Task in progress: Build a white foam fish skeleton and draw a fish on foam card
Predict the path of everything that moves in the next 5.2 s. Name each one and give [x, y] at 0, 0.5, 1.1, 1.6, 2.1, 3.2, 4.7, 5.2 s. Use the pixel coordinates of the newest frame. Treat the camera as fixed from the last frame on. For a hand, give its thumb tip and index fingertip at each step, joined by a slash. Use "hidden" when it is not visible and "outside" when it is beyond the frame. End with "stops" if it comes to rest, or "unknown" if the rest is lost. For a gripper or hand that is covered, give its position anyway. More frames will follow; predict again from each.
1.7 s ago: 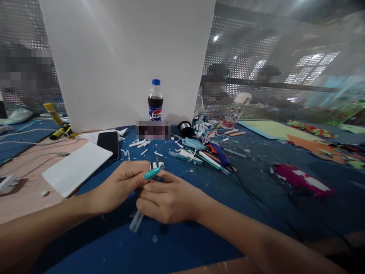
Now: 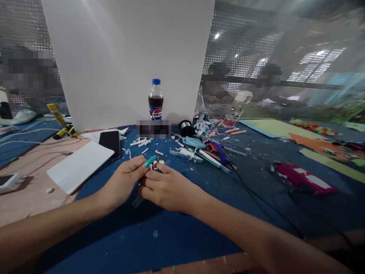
gray-blue marker pen: [140, 198] [138, 207] [149, 193] [149, 196] [154, 205] [161, 218] [159, 212] [158, 211]
left hand: [154, 163]/[143, 175] [155, 165]/[144, 178] [133, 155]/[152, 165] [153, 175]/[155, 159] [156, 172]/[149, 154] [155, 175]/[155, 162] [153, 174]/[159, 169] [153, 173]/[165, 173]
right hand: [144, 189]/[144, 191] [143, 193]/[144, 196] [151, 181]/[151, 187] [152, 183]/[149, 187] [153, 205]/[159, 206] [160, 213]/[175, 209] [159, 208]/[172, 206] [158, 206]/[172, 206]

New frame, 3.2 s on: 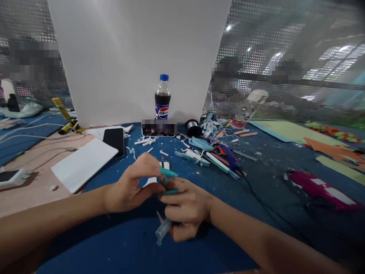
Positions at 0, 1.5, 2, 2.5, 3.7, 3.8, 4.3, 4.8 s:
gray-blue marker pen: [165, 227] [163, 220] [163, 220] [163, 217] [162, 221] stops
left hand: [161, 183]/[163, 173] [159, 181]/[166, 178] [160, 181]/[174, 185] unknown
right hand: [165, 221]/[180, 218] [164, 216]/[177, 214] [163, 214]/[178, 215] [163, 215]/[175, 213] [163, 220]/[173, 213] stops

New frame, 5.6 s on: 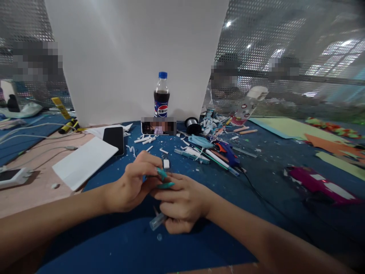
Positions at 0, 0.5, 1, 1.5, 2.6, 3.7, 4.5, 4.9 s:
gray-blue marker pen: [160, 219] [160, 222] [162, 212] [164, 210] [164, 209] [170, 213] [166, 215] [170, 203]
left hand: [156, 175]/[153, 174] [157, 180]/[162, 180] [159, 173]/[150, 166] [161, 182]/[152, 156] [171, 170]/[171, 182] [175, 173]/[172, 188] [174, 168]/[163, 187] [176, 168]/[167, 178]
right hand: [162, 218]/[169, 211] [161, 221]/[168, 213] [164, 210]/[168, 205] [164, 211]/[167, 201] [165, 211]/[173, 205] [166, 218]/[178, 213] [162, 224]/[181, 218] [166, 211]/[184, 209]

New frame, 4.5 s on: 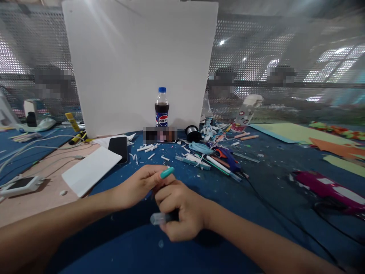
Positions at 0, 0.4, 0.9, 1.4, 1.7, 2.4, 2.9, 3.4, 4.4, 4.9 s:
gray-blue marker pen: [165, 218] [169, 206] [165, 205] [167, 206] [182, 200] [174, 203] [165, 216] [176, 209] [182, 169] [184, 157]
left hand: [171, 170]/[162, 190] [174, 171]/[167, 182] [172, 165]/[158, 185] [172, 167]/[162, 187] [176, 169]/[165, 183] [151, 147]/[168, 178] [175, 173]/[161, 186] [173, 180]/[176, 182] [162, 179]/[158, 181] [122, 136]/[122, 135]
right hand: [161, 227]/[180, 221] [165, 214]/[183, 212] [160, 215]/[180, 209] [162, 221]/[183, 213] [167, 202]/[184, 208] [166, 207]/[174, 211] [163, 213]/[173, 215] [172, 209]/[176, 211] [164, 188]/[166, 185] [178, 156]/[186, 161]

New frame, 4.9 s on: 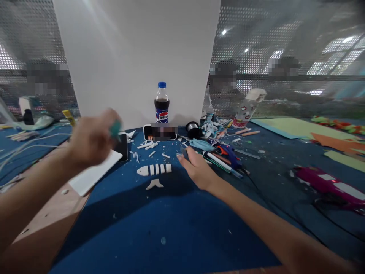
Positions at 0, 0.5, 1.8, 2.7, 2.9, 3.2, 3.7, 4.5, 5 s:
gray-blue marker pen: [186, 155] [193, 148] [193, 155] [191, 159] [192, 151] [193, 145] [198, 160] [200, 148] [198, 151]
small foam fish tail piece: [155, 183] hidden [166, 190] [168, 185] [166, 186] [163, 186] [157, 187] stops
left hand: [122, 136]/[122, 135] [160, 186]/[152, 184] [164, 191]/[156, 191] [167, 186]/[160, 186] [162, 183]/[158, 187] [161, 184]/[153, 189] [152, 191]/[163, 180] [160, 189]/[157, 177] unknown
right hand: [180, 154]/[187, 159] [187, 146]/[190, 155] [189, 145]/[184, 157] [186, 146]/[182, 158] [187, 145]/[185, 149] [186, 147]/[185, 142] [191, 147]/[189, 143] [209, 132]/[189, 143] [200, 139]/[193, 149]

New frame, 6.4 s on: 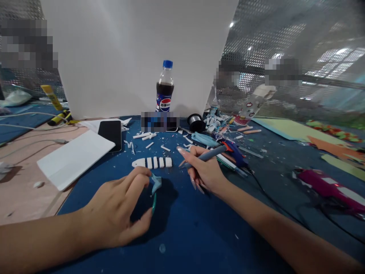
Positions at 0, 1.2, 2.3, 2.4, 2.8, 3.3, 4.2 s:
gray-blue marker pen: [205, 156] [184, 160] [182, 154] [181, 153] [174, 159] stops
left hand: [146, 203]/[148, 191] [150, 211]/[148, 210] [151, 207]/[148, 207] stops
right hand: [179, 152]/[194, 165] [160, 157]/[173, 168] [161, 155]/[169, 160] [162, 155]/[171, 163] [156, 162]/[169, 171] [155, 165]/[167, 174] [155, 166]/[167, 175]

